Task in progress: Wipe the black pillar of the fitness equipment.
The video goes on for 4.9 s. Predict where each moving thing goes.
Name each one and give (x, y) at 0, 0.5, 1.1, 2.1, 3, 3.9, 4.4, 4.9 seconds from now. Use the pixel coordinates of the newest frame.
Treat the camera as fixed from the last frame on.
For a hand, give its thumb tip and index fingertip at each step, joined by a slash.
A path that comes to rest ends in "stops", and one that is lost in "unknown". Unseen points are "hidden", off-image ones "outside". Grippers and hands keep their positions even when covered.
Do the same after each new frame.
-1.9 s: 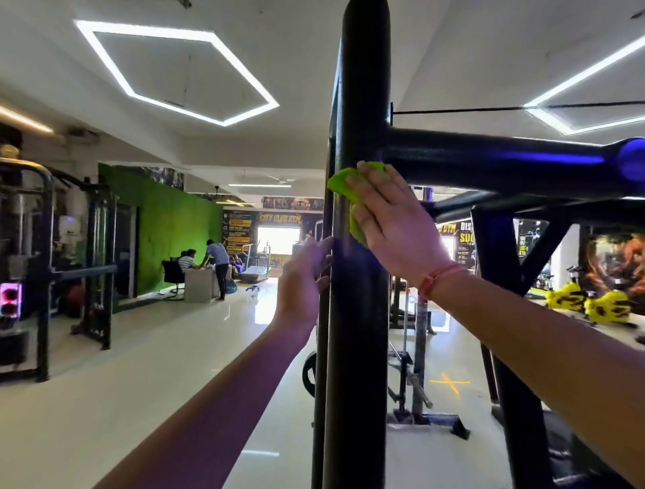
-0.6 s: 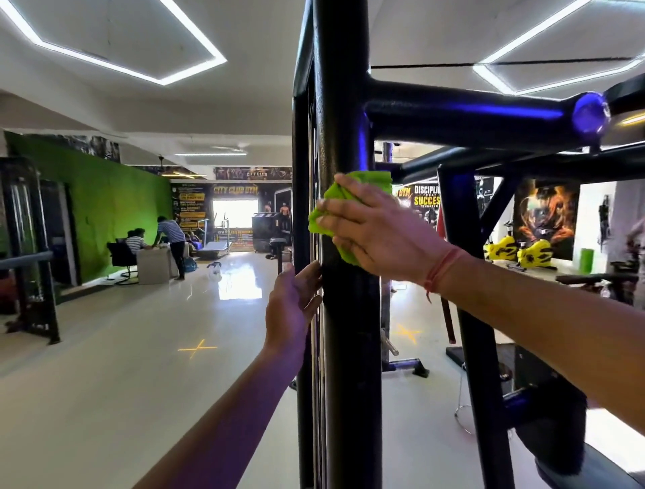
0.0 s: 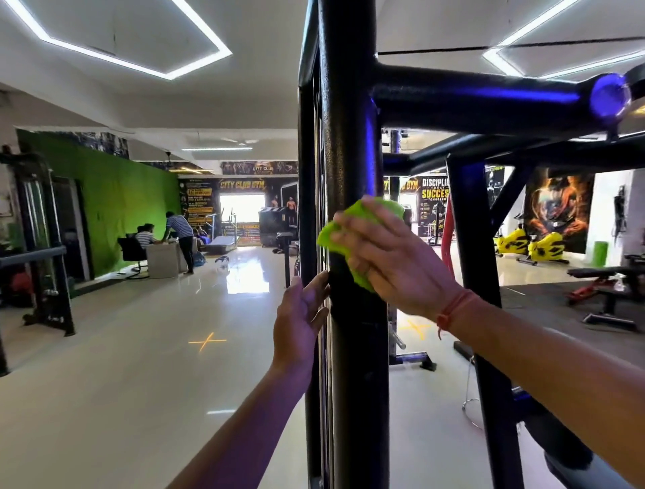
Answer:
green cleaning cloth: (357, 235) (377, 261) (355, 293) (359, 372) (363, 453) outside outside outside
left hand: (298, 279)/(332, 273) (303, 287)/(331, 277) (307, 325)/(335, 314) (304, 400)/(334, 390) (308, 469)/(337, 461) outside outside outside
right hand: (354, 253)/(336, 227) (377, 262)/(392, 224) (365, 310)/(349, 276) (370, 392)/(353, 362) (375, 482)/(351, 456) outside outside outside

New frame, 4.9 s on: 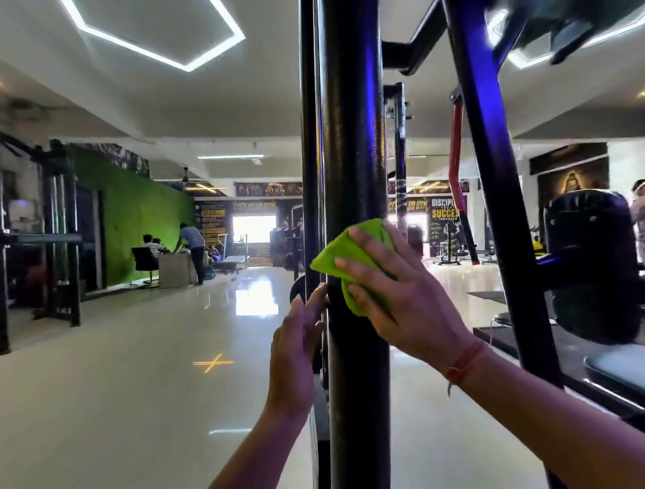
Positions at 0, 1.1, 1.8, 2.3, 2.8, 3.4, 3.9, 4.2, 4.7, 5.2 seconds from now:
green cleaning cloth: (353, 260) (356, 283) (360, 394) (357, 408) outside outside outside outside outside outside
left hand: (302, 301)/(333, 288) (300, 353)/(336, 338) (306, 448)/(344, 437) outside/(336, 485) outside outside outside outside outside outside
right hand: (353, 282)/(340, 253) (361, 306)/(351, 272) (355, 434)/(337, 398) (356, 443)/(333, 416) outside/(385, 462) outside outside outside outside outside

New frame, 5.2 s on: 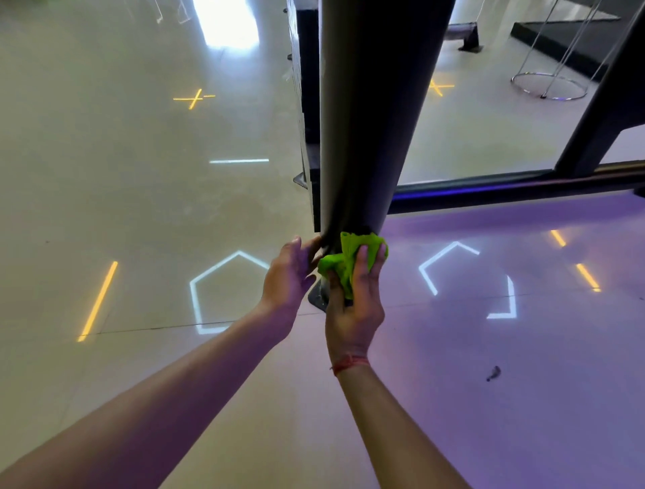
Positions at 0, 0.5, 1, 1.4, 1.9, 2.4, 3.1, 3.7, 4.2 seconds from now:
green cleaning cloth: (351, 258) (341, 297) (346, 299) (344, 296) (327, 298) (302, 284) (317, 264) (320, 255) (321, 236)
left hand: (300, 242)/(332, 237) (298, 251)/(325, 255) (300, 257)/(325, 264) (301, 256)/(323, 264) (314, 236)/(327, 262) (272, 250)/(285, 269) (293, 259)/(318, 278) (299, 258)/(326, 271) (301, 256)/(326, 265)
right hand: (335, 283)/(360, 248) (338, 312)/(348, 292) (344, 302)/(350, 285) (336, 301)/(355, 283) (334, 299)/(326, 295) (304, 289)/(291, 273) (308, 291)/(313, 267) (305, 284)/(315, 253) (307, 287)/(305, 243)

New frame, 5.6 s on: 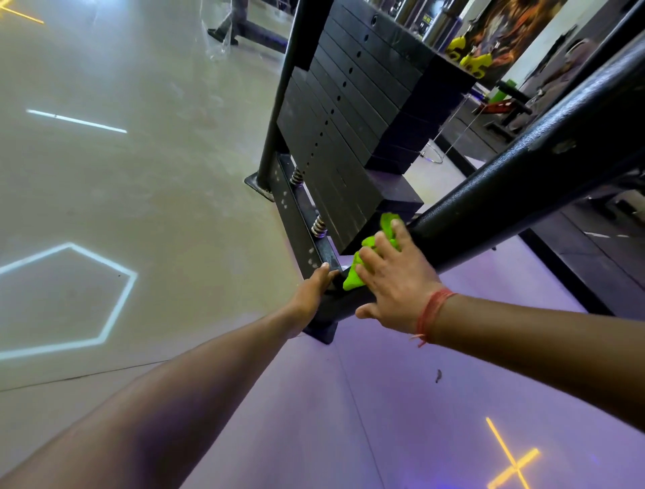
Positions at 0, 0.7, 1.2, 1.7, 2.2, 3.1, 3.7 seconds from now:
green cleaning cloth: (371, 251) (456, 181) (520, 127) outside outside hidden hidden
left hand: (329, 264)/(349, 275) (379, 231)/(398, 243) (413, 179)/(448, 199) (485, 99)/(535, 135) outside unknown
right hand: (352, 303)/(357, 246) (406, 259)/(431, 199) (473, 223)/(505, 167) (638, 28)/outside outside unknown

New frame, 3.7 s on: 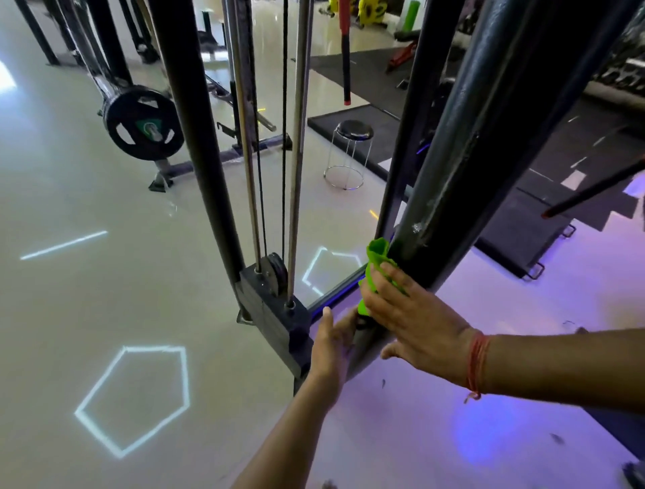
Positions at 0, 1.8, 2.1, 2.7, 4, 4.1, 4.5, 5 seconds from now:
green cleaning cloth: (376, 274) outside outside outside hidden hidden hidden hidden
right hand: (377, 346)/(364, 276) outside outside outside unknown

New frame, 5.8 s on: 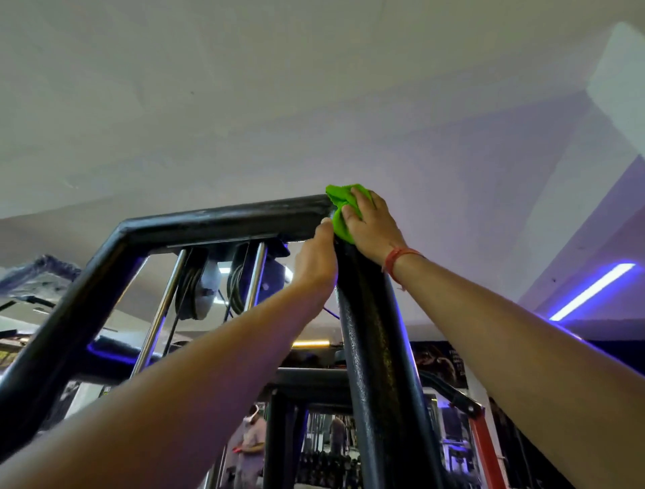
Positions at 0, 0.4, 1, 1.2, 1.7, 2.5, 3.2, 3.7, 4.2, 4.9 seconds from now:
green cleaning cloth: (346, 208) (338, 199) (295, 205) (289, 203) (247, 210) (195, 215) (139, 225) (118, 234) (94, 251) (72, 281)
left hand: (335, 217)/(352, 233) (330, 214)/(335, 202) (246, 224)/(251, 216) (216, 228)/(221, 215) (176, 233)/(183, 211) (147, 245)/(151, 218) (104, 259)/(111, 237) (55, 281)/(77, 267) (34, 302)/(58, 287) outside/(41, 317)
right hand: (347, 209)/(352, 189) (341, 200)/(340, 184) (284, 214)/(284, 200) (283, 209)/(290, 195) (230, 223)/(243, 206) (182, 228)/(195, 213) (126, 235)/(142, 220) (110, 236)/(114, 223) (72, 262)/(93, 252) (55, 292)/(68, 283)

